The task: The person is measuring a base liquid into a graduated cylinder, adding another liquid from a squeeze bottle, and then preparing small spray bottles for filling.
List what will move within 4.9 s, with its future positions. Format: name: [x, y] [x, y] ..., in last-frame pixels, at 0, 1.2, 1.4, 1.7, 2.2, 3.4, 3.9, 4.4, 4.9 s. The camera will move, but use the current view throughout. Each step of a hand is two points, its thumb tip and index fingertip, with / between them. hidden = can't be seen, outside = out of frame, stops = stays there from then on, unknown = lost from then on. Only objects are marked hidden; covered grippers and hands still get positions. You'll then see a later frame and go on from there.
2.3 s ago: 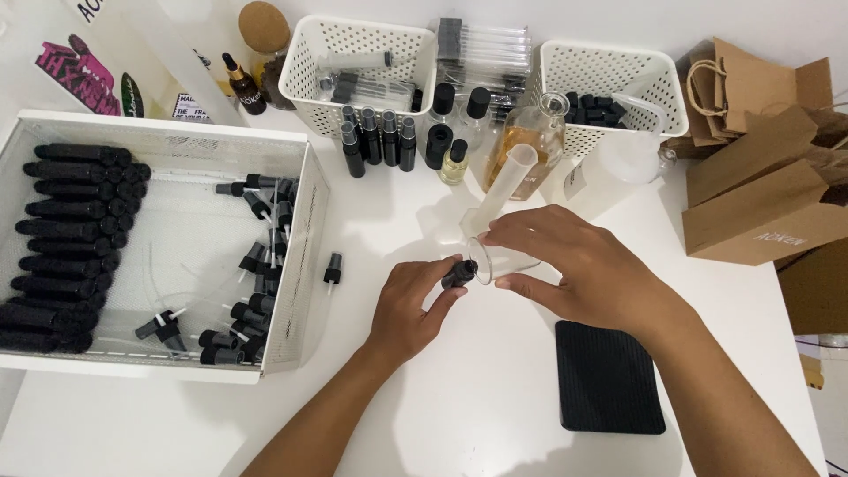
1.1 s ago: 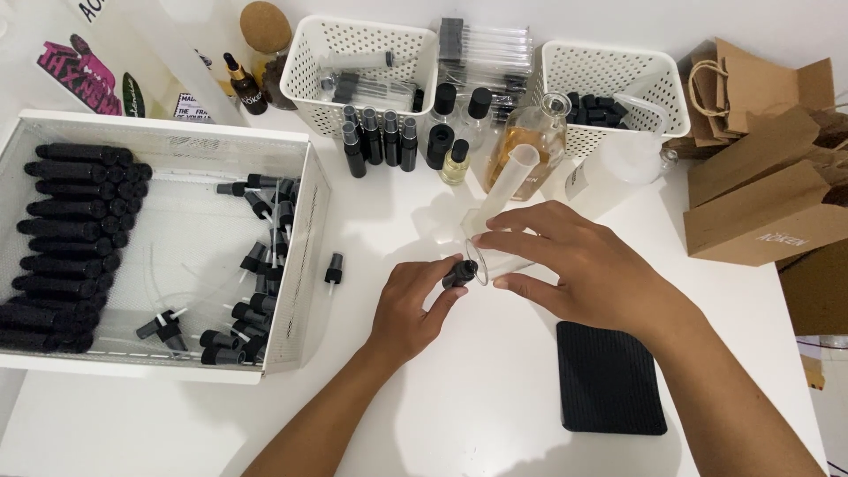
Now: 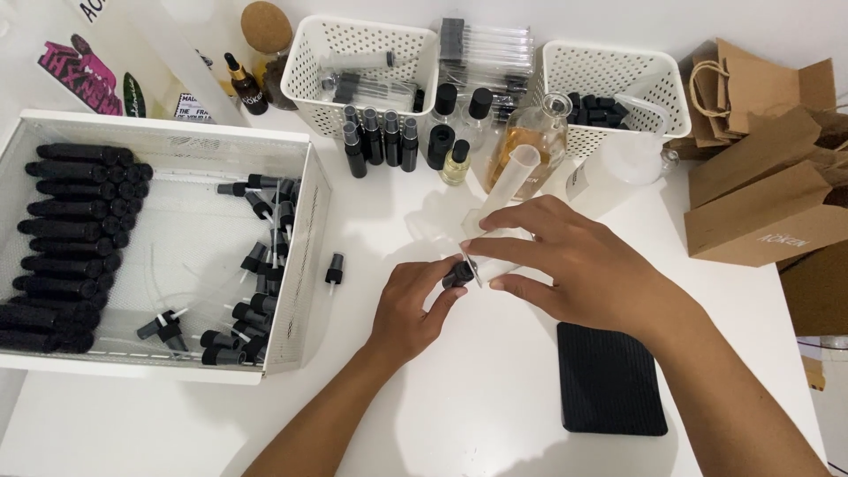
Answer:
small clear glass beaker: [496, 261] [493, 260] [495, 260] [510, 279] [575, 314] [595, 337] stops
small black spray bottle: [457, 274] [455, 274] [452, 271] [446, 269] [442, 266] [436, 267] [435, 267] [435, 267] hidden
black spray pump with dip tube: [335, 270] [335, 270] [335, 270] [335, 270] [335, 270] [335, 270] [335, 270] [384, 270] [465, 271]
left hand: [459, 289]/[459, 260] [457, 288]/[456, 262] [455, 287]/[453, 258] [450, 285]/[444, 256] [442, 285]/[443, 256] [436, 281]/[435, 259] [418, 285]/[416, 239] [342, 292]/[355, 273] [458, 292]/[459, 276]
right hand: [497, 285]/[468, 249] [493, 283]/[469, 248] [499, 292]/[487, 231] [511, 310]/[504, 261] [565, 340]/[560, 298] [533, 348]/[518, 307] [510, 340]/[489, 305] [509, 345]/[489, 309] [483, 310]/[477, 248]

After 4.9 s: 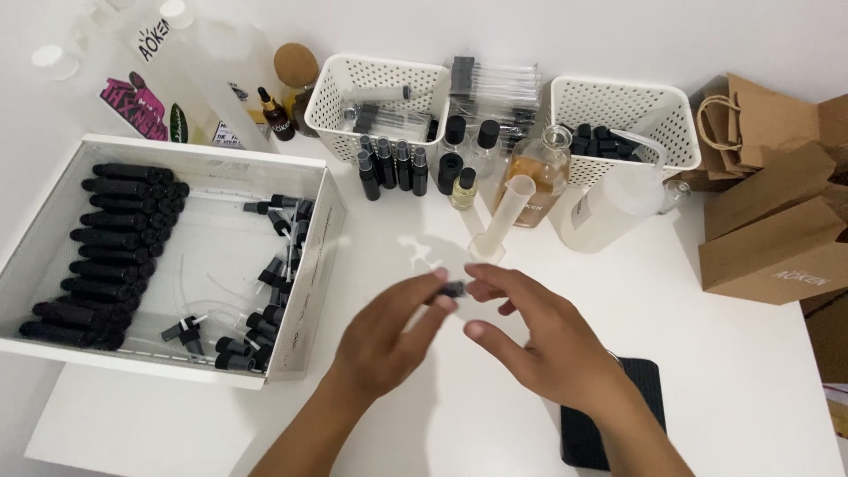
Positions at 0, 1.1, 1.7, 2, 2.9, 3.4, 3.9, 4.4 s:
small black spray bottle: hidden [430, 283] [427, 283] [438, 290] [434, 296] [429, 292] [429, 296] [435, 306]
black spray pump with dip tube: [452, 289] [575, 261] [521, 271] [485, 276] [460, 289] [460, 285] [454, 285] [460, 293]
left hand: [447, 309]/[447, 294] [433, 297]/[441, 274] [427, 296]/[430, 267] [431, 302]/[440, 275] [434, 308]/[444, 280] [427, 305]/[435, 276] [427, 310]/[433, 278] [433, 321]/[444, 289]
right hand: [471, 328]/[469, 268] [565, 273]/[570, 252] [514, 285]/[513, 264] [482, 293]/[474, 269] [454, 294]/[451, 284] [457, 301]/[461, 285] [450, 313]/[449, 271] [451, 308]/[436, 281]

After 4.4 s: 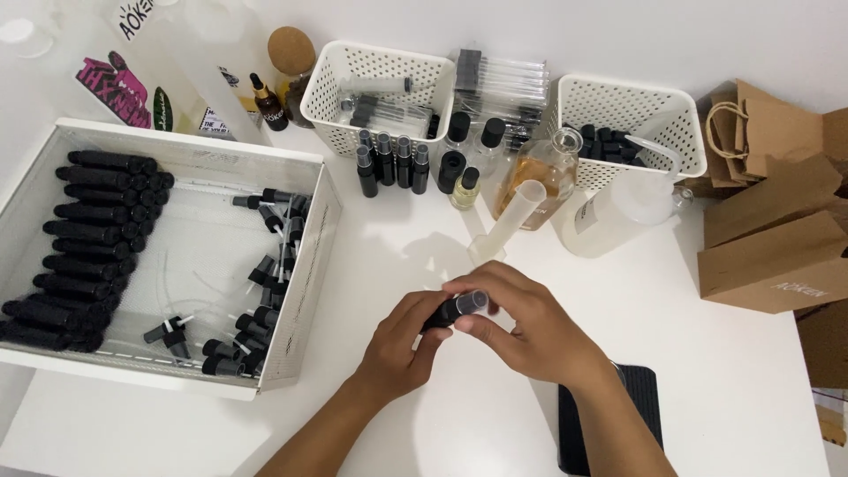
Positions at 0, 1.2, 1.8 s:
small black spray bottle: [441, 315] [434, 294] [431, 304]
black spray pump with dip tube: [469, 303] [448, 285] [460, 279]
left hand: [438, 329]/[448, 296] [443, 305]/[417, 279] [388, 299]/[386, 265]
right hand: [459, 319]/[444, 289] [430, 300]/[434, 276] [438, 291]/[446, 278]

